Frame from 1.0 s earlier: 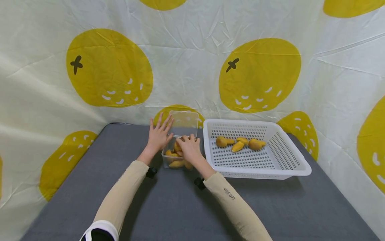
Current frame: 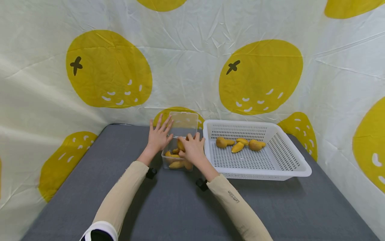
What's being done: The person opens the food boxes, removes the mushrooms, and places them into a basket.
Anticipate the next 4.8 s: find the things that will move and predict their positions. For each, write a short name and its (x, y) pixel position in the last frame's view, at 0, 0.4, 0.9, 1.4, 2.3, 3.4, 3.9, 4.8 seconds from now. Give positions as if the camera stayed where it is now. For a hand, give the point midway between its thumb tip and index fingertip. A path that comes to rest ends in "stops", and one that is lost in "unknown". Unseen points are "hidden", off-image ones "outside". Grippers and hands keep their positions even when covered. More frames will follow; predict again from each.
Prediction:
plump brown-capped yellow mushroom: (181, 145) (186, 142) (209, 141) (230, 132) (222, 163) stops
right hand: (182, 144) (187, 143) (211, 143) (236, 134) (233, 128) (188, 151) (178, 153) (176, 158)

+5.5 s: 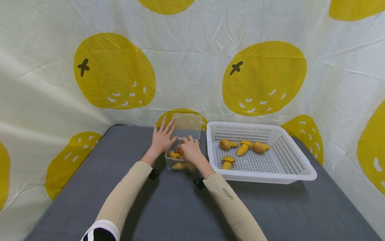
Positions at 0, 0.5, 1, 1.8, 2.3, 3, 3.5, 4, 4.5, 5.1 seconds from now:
stout yellow mushroom: (174, 155) (177, 153) (181, 149) (206, 144) (233, 139) (246, 128) (276, 159) stops
right hand: (181, 156) (183, 153) (188, 149) (216, 145) (244, 141) (256, 132) (251, 128) (248, 131) (237, 140) (220, 151)

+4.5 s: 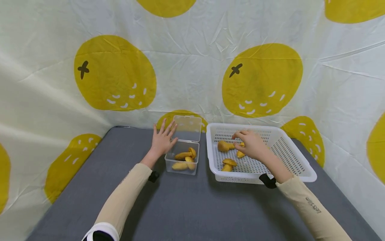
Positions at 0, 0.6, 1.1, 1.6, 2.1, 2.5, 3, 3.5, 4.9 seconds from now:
right hand: (237, 144) (221, 154) (204, 152) (190, 151) (186, 153) (183, 154) (184, 156) (184, 154) (192, 150)

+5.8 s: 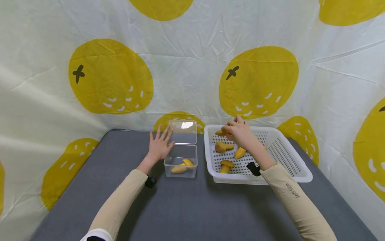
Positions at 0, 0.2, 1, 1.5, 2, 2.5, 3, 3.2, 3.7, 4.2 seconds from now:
slender dark yellow mushroom: (222, 133) (226, 130) (229, 146) (231, 157) stops
long light yellow mushroom: (182, 167) (182, 167) (182, 167) (182, 167) (182, 167) (182, 167) (179, 171) (179, 171) (178, 165) (177, 159)
right hand: (227, 134) (231, 130) (207, 144) (183, 156) (181, 159) (183, 161) (185, 166) (185, 165) (184, 163) (184, 160)

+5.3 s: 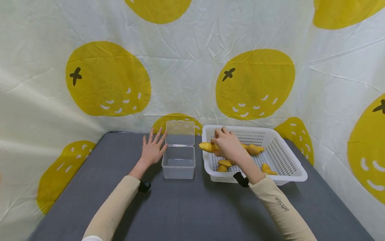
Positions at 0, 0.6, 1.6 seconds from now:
long light yellow mushroom: (209, 147) (232, 140) (238, 154)
right hand: (217, 150) (240, 143) (246, 138)

